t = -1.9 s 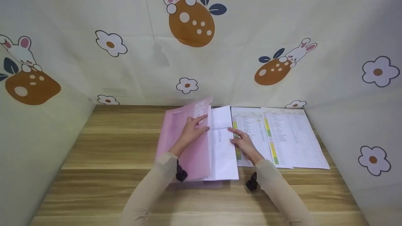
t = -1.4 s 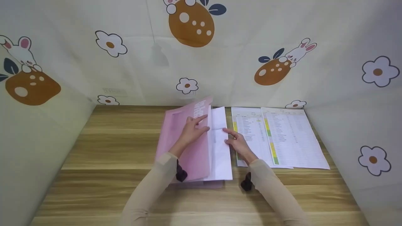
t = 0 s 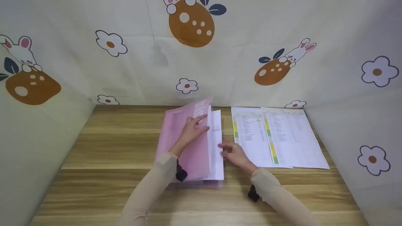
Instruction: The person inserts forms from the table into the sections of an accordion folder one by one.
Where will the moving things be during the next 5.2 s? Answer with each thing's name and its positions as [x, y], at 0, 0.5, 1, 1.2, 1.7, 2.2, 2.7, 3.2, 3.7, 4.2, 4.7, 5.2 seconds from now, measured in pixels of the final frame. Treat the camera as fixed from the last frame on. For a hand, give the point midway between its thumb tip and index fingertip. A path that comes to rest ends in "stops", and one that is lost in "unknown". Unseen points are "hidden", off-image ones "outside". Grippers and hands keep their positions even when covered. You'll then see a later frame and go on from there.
right hand: [217, 151] [213, 152] [209, 148] [208, 147] [207, 147] [207, 149] [216, 143] [235, 138] [254, 138] [273, 138] [293, 141] [306, 143]

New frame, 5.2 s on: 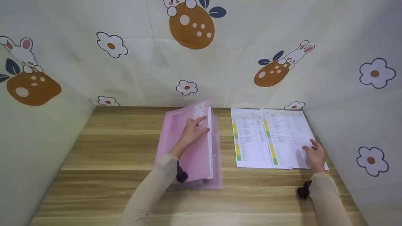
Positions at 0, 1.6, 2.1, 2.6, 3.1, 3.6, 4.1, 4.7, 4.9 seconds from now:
white printed form: [293, 138] hidden [281, 139] [282, 140] [283, 138] [279, 132] [272, 132] [266, 134] [263, 136]

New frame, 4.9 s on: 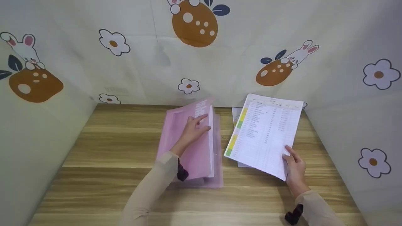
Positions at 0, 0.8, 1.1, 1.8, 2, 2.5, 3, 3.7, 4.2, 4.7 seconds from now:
white printed form: [265, 136] [253, 140] [249, 144] [236, 147] [233, 148] [227, 145] [223, 145] [219, 145] stops
right hand: [283, 152] [270, 157] [265, 159] [253, 162] [250, 162] [245, 156] [236, 155] [224, 154] [219, 154] [220, 153]

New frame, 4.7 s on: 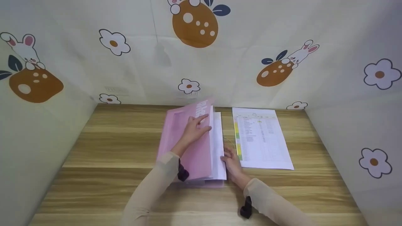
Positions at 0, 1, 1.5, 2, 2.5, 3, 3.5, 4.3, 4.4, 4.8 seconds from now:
right hand: [220, 153] [214, 153] [213, 153] [222, 148] [252, 137] [272, 138] [282, 140] [283, 142] [283, 143] [280, 144]

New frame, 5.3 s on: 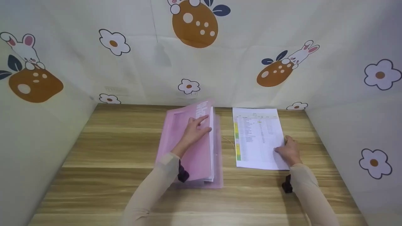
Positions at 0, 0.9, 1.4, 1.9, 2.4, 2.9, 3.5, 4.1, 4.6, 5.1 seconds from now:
white printed form: [260, 138] [260, 139] [258, 140] [259, 142] [262, 138] [266, 140] [260, 148] [256, 149] [250, 149] [241, 148]
right hand: [279, 145] [280, 144] [277, 147] [280, 147] [282, 148] [287, 151] [280, 159] [275, 162] [268, 162] [258, 160]

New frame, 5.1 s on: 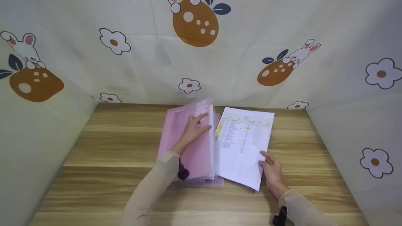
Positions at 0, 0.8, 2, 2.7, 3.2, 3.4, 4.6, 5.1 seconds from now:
white printed form: [242, 147] [230, 149] [223, 148] [220, 146] [219, 144] [218, 144] [215, 147] [214, 148]
right hand: [258, 159] [245, 160] [239, 155] [228, 150] [225, 146] [223, 146] [214, 144] [214, 146]

